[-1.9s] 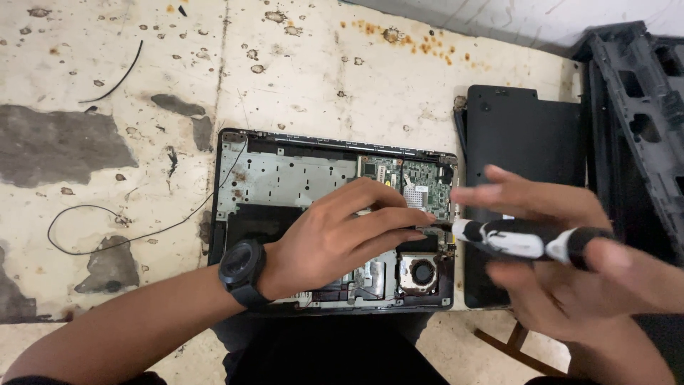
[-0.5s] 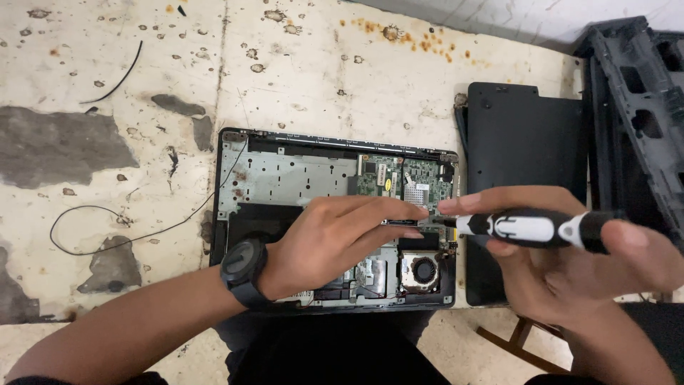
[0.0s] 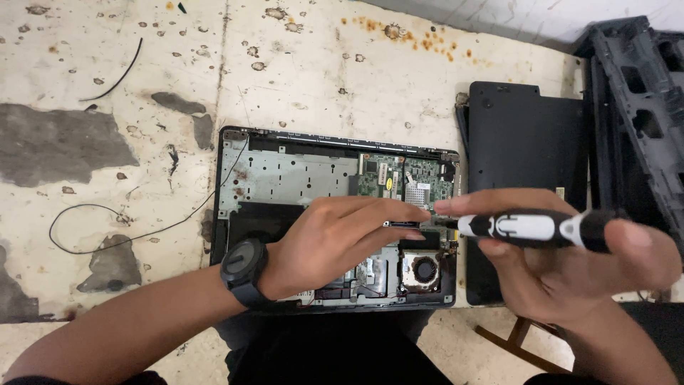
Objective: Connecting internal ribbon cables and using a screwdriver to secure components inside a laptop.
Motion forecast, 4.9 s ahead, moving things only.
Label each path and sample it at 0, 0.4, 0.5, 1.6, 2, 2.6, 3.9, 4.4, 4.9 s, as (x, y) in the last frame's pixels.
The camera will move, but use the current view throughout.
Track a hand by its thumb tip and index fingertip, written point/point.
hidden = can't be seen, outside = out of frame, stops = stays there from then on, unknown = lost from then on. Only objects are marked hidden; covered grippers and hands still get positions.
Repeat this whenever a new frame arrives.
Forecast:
black and white screwdriver: (520, 228) (649, 208) (680, 157) (423, 69) (511, 92) (496, 201) (476, 209) stops
silver optical drive with yellow label: (411, 224) (437, 226) (448, 229) (402, 72) (411, 92) stops
left hand: (408, 238)/(422, 214) (405, 237)/(424, 213) (409, 242)/(429, 225) (414, 237)/(416, 231) (408, 224)/(410, 216) (397, 260)/(419, 202) stops
right hand: (577, 219)/(445, 209) (610, 221)/(545, 214) (598, 199)/(558, 182) (409, 114)/(407, 74) (478, 124)/(467, 94) (469, 208)/(533, 190) (446, 226)/(508, 206) (444, 232)/(502, 205) (443, 221)/(514, 204)

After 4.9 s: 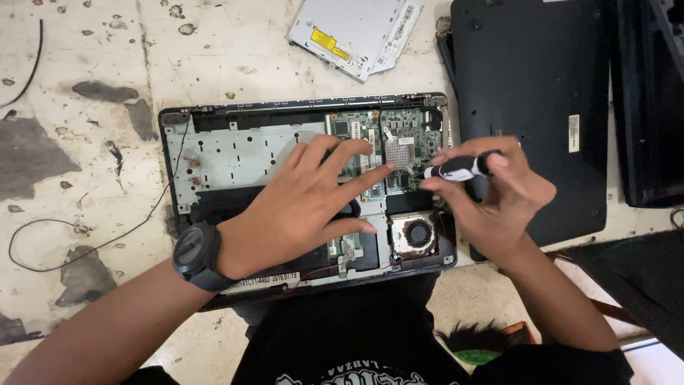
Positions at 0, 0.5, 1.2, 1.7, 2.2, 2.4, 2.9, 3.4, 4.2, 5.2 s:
black and white screwdriver: (457, 169) (457, 162) (463, 166) (467, 171) (464, 165) (465, 171) (468, 159) (458, 167) (459, 161) (457, 157)
right hand: (424, 183)/(496, 155) (433, 178)/(490, 152) (449, 172)/(506, 162) (458, 164)/(509, 164) (451, 162)/(502, 169) (485, 168)/(456, 169) (447, 161)/(504, 160) (450, 172)/(490, 163) (438, 170)/(495, 154) (422, 162)/(487, 153)

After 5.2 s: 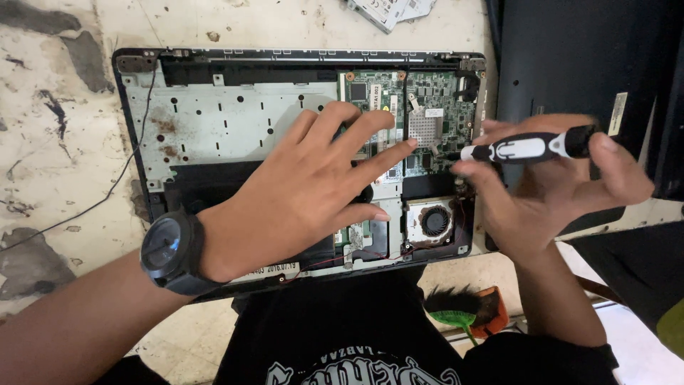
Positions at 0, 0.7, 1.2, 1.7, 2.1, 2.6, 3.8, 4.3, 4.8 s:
black and white screwdriver: (520, 148) (515, 159) (551, 152) (603, 206) (654, 237) (595, 203) (628, 215) (655, 102) (515, 46)
left hand: (382, 221)/(409, 142) (384, 222)/(411, 142) (383, 222)/(408, 145) (418, 221)/(428, 183) (406, 236)/(424, 215) (361, 211)/(370, 187) outside (358, 194)/(393, 124) (383, 271)/(424, 171)
right hand: (461, 146)/(584, 151) (465, 158)/(579, 161) (515, 150)/(639, 155) (529, 201)/outside (613, 234)/outside (519, 208)/(573, 175) (576, 199)/outside (610, 104)/outside (481, 60)/(590, 12)

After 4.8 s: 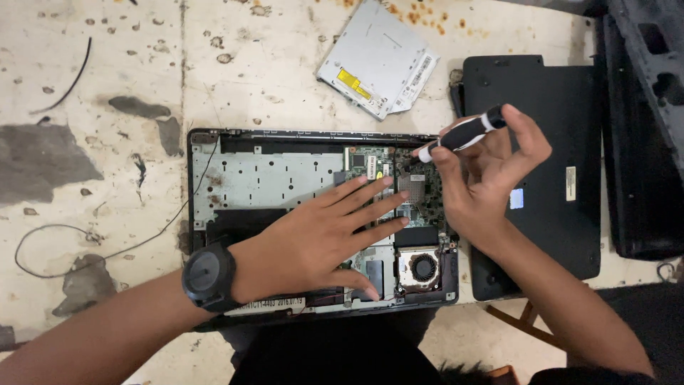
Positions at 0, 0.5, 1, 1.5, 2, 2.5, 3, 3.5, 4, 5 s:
black and white screwdriver: (462, 135) (443, 142) (444, 147) (436, 142) (429, 143) (434, 142) (435, 138) (436, 137) (436, 141) (437, 136)
right hand: (443, 142)/(500, 118) (422, 152)/(486, 123) (439, 162)/(489, 141) (425, 152)/(472, 125) (421, 155)/(460, 130) (417, 156)/(469, 126) (423, 155)/(475, 118) (427, 149)/(473, 114) (417, 152)/(474, 129) (425, 152)/(478, 119)

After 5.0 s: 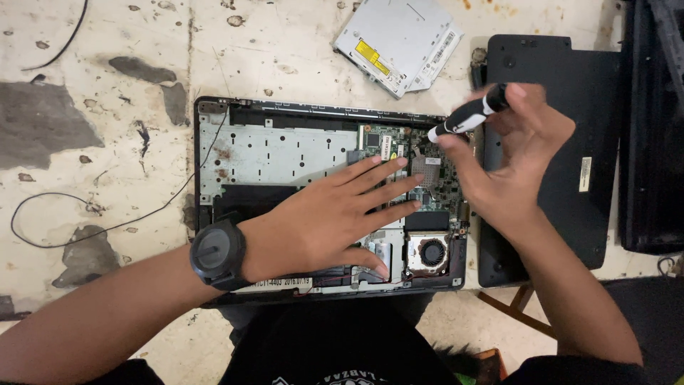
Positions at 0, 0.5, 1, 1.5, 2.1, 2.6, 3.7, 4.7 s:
black and white screwdriver: (467, 115) (487, 121) (529, 159) (532, 152) (473, 155) (484, 82) (567, 253) (530, 274)
small silver heatsink: (426, 172) (426, 172) (426, 172) (426, 172) (425, 181) (446, 116) (421, 56) hidden
left hand: (387, 277)/(421, 201) (388, 278)/(425, 202) (408, 215)/(414, 182) (288, 59)/(291, 53) (270, 32)/(271, 16) (309, 40)/(312, 31) (374, 168)/(391, 157) (367, 176)/(388, 162)
right hand: (450, 133)/(517, 98) (459, 129)/(544, 109) (500, 173)/(605, 137) (515, 161)/(578, 122) (427, 203)/(430, 161) (429, 129)/(439, 128) (544, 254)/(636, 248) (506, 274)/(582, 283)

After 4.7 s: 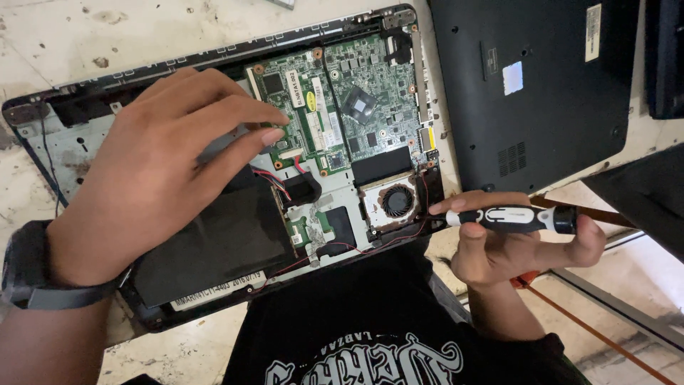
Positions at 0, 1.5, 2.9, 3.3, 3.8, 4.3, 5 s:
black and white screwdriver: (504, 218) (480, 249) (494, 243) (477, 245) (493, 245) (487, 244) (530, 243)
left hand: (259, 147)/(283, 117) (257, 144)/(278, 116) (258, 149)/(277, 120) (258, 149)/(279, 119) (258, 148)/(277, 119) (260, 148)/(279, 119) (265, 149)/(270, 140)
right hand: (480, 218)/(571, 228) (456, 248)/(535, 285) (556, 270)/(487, 226) (465, 257)/(538, 280) (508, 242)/(535, 251) (476, 232)/(546, 270) (517, 254)/(620, 263)

